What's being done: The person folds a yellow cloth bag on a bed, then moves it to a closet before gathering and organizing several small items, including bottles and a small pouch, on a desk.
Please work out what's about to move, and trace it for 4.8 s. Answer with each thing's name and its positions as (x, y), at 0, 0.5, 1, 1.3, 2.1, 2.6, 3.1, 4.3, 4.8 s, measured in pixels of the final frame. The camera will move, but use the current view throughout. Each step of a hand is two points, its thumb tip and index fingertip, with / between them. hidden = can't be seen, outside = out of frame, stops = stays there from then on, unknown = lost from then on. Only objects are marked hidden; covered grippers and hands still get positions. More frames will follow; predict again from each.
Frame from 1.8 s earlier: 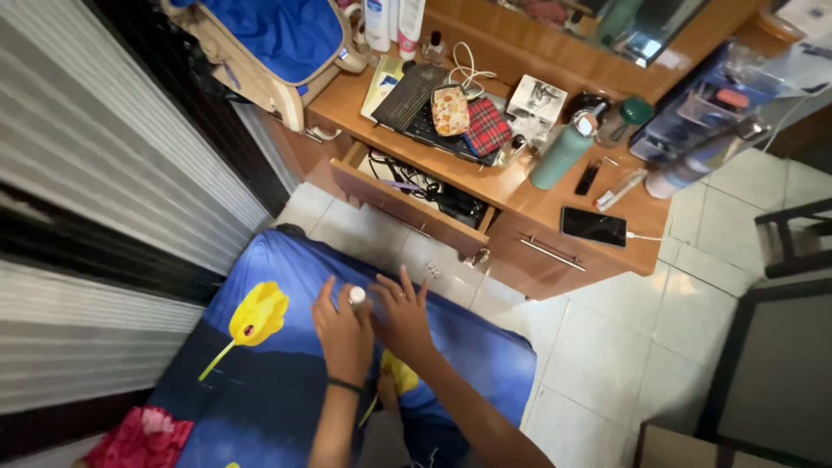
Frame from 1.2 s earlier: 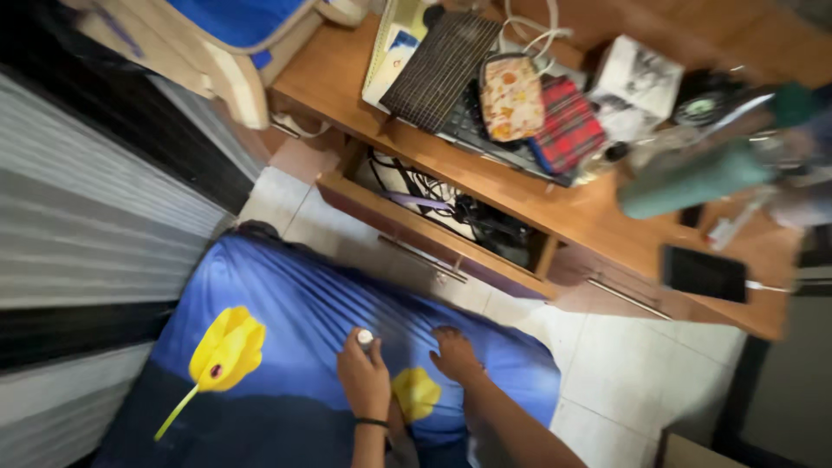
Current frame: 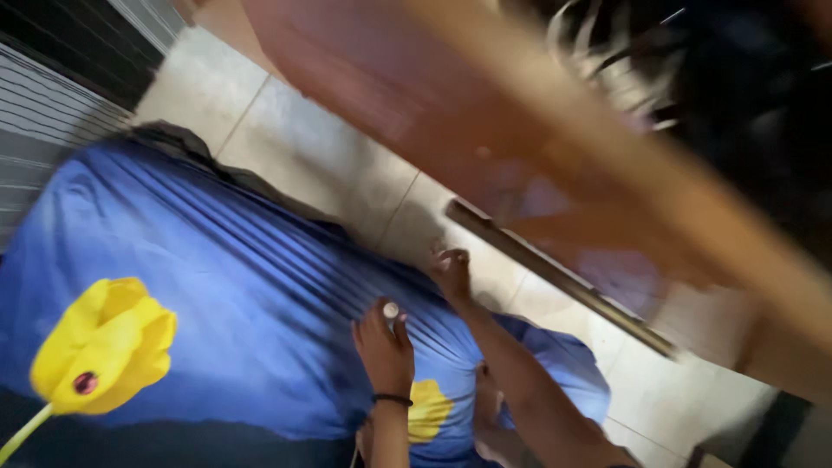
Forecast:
small bottle of yellow liquid with white cap: (391, 316) (475, 326) outside outside outside outside outside outside outside
pink and white pill strip: (449, 256) (496, 325) outside outside outside outside outside outside outside
left hand: (402, 315)/(387, 301) (510, 350)/(459, 300) outside outside outside outside outside outside outside
right hand: (430, 268)/(430, 254) (449, 352)/(473, 315) outside outside outside outside outside outside outside

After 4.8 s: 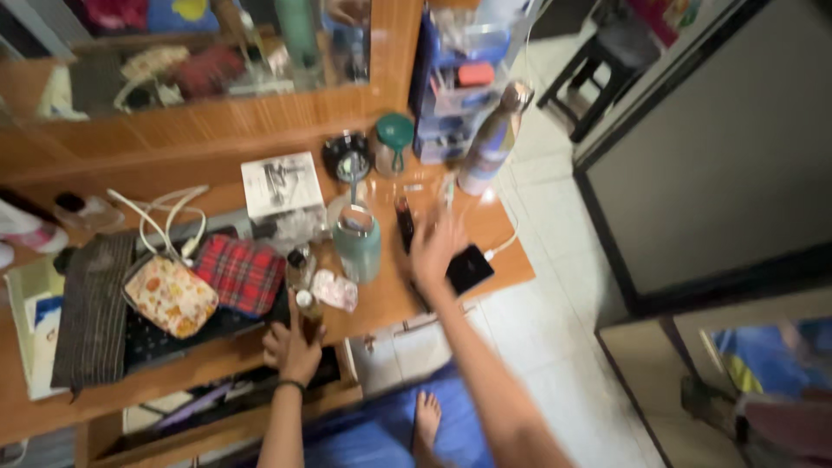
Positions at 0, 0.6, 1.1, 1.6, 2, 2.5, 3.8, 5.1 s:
small wooden drawer with metal handle: (419, 320) (419, 320) (419, 320) (419, 320) (435, 326) (449, 360) stops
black smartphone: (468, 270) (468, 270) (468, 270) (468, 270) (468, 270) (468, 270) (487, 239) (505, 233)
toothbrush in clear wrapper: (449, 192) (449, 192) (449, 192) (449, 192) (449, 192) (449, 192) (449, 192) (400, 198)
right hand: (422, 223)/(432, 214) (418, 200)/(413, 188) (408, 317)/(411, 313) (425, 358)/(418, 349) (416, 349)/(413, 335) (435, 369)/(436, 356) (481, 269)/(502, 230) (394, 215)/(398, 191)

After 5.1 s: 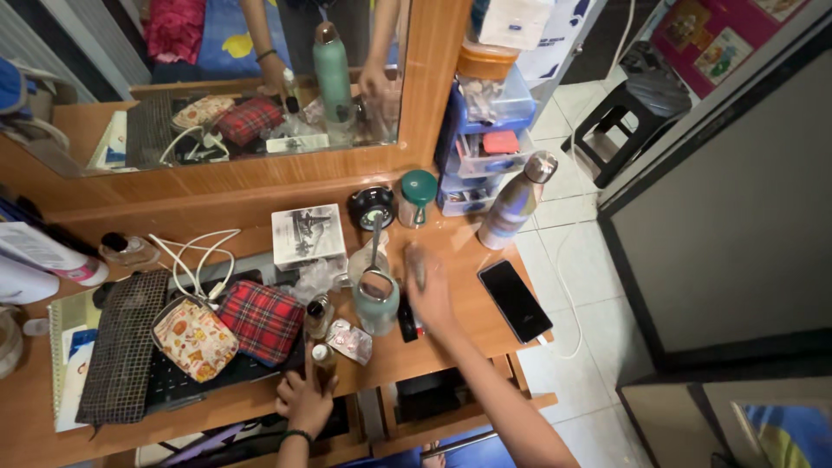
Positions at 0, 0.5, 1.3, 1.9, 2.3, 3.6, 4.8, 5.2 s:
clear jar with green lid: (416, 198) (423, 203) (461, 213) (464, 212) (464, 210) (476, 212) (475, 216) (472, 218)
teal water bottle: (377, 300) (377, 300) (373, 301) (402, 285) (428, 247) (447, 203) (441, 204) (437, 211)
left hand: (336, 381)/(310, 348) (336, 388)/(308, 355) (404, 313)/(326, 284) (427, 283)/(369, 255) (456, 246)/(414, 217) (459, 216)/(427, 178) (453, 217)/(413, 193) (427, 235)/(403, 202)
right hand: (411, 272)/(416, 249) (403, 208)/(437, 181) (451, 223)/(459, 201) (455, 229)/(456, 201) (457, 229)/(456, 199) (467, 229)/(465, 205) (470, 236)/(464, 206) (445, 265)/(457, 245)

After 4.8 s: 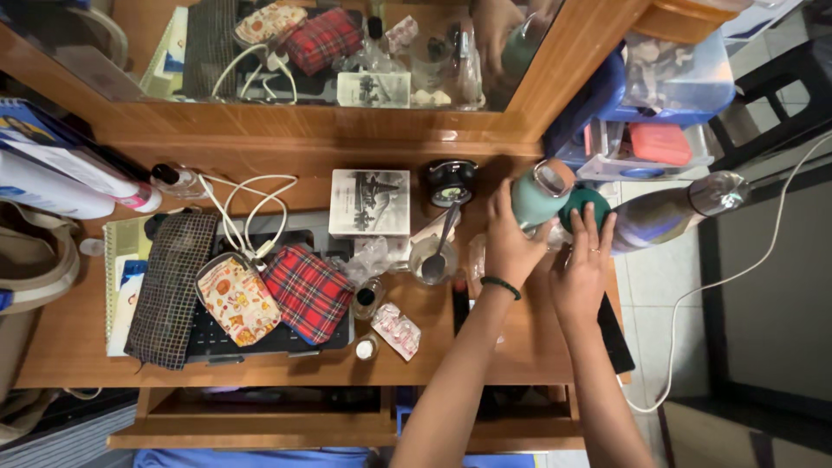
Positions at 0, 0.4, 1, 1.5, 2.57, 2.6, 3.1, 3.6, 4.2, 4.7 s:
toothbrush in clear wrapper: (477, 260) (478, 260) (479, 261) (479, 262) (479, 254) (479, 253) (392, 263) (300, 282) (367, 259) (423, 269)
clear glass mug with spoon: (433, 261) (433, 261) (458, 268) (549, 282) stops
left hand: (554, 220)/(508, 178) (519, 245)/(497, 196) (441, 249)/(433, 229) (504, 301)/(491, 272) (466, 294)/(448, 279) (466, 294)/(449, 280) (378, 278)/(399, 274) (164, 312)/(189, 280) (366, 292)/(363, 277) (409, 266)/(425, 254)
right hand: (569, 250)/(573, 213) (528, 280)/(551, 260) (437, 274)/(467, 230) (525, 280)/(582, 262) (493, 293)/(495, 275) (494, 292)/(495, 273) (414, 318)/(413, 298) (296, 335)/(296, 312) (370, 320)/(372, 299) (466, 314)/(478, 302)

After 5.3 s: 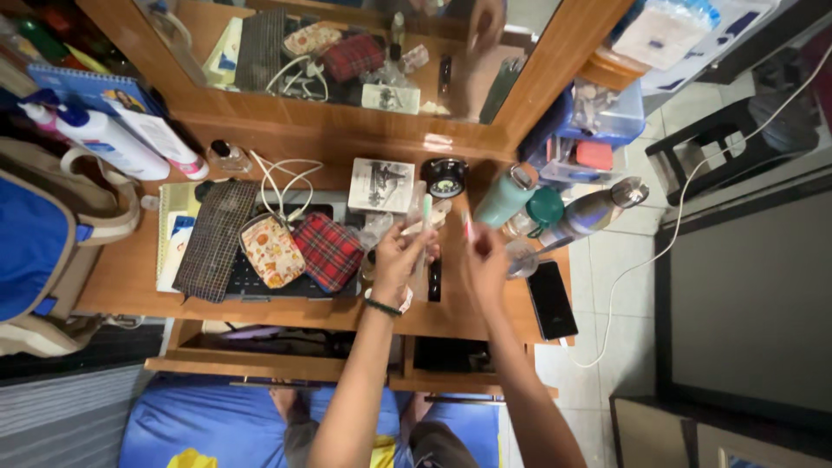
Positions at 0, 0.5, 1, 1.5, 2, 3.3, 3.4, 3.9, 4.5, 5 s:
toothbrush in clear wrapper: (422, 234) (421, 243) (419, 256) (388, 249) (298, 265) outside outside outside outside outside
mini red and white toothpaste tube: (468, 229) (450, 204) (429, 228) (398, 269) (315, 257) hidden hidden hidden hidden hidden
left hand: (426, 233)/(421, 219) (430, 230)/(437, 227) (425, 251)/(429, 223) (375, 230)/(396, 228) (287, 247)/(314, 255) outside outside outside outside outside
right hand: (465, 239)/(470, 234) (452, 205)/(457, 200) (435, 229)/(431, 220) (395, 258)/(392, 251) (277, 239)/(279, 215) outside outside outside outside outside

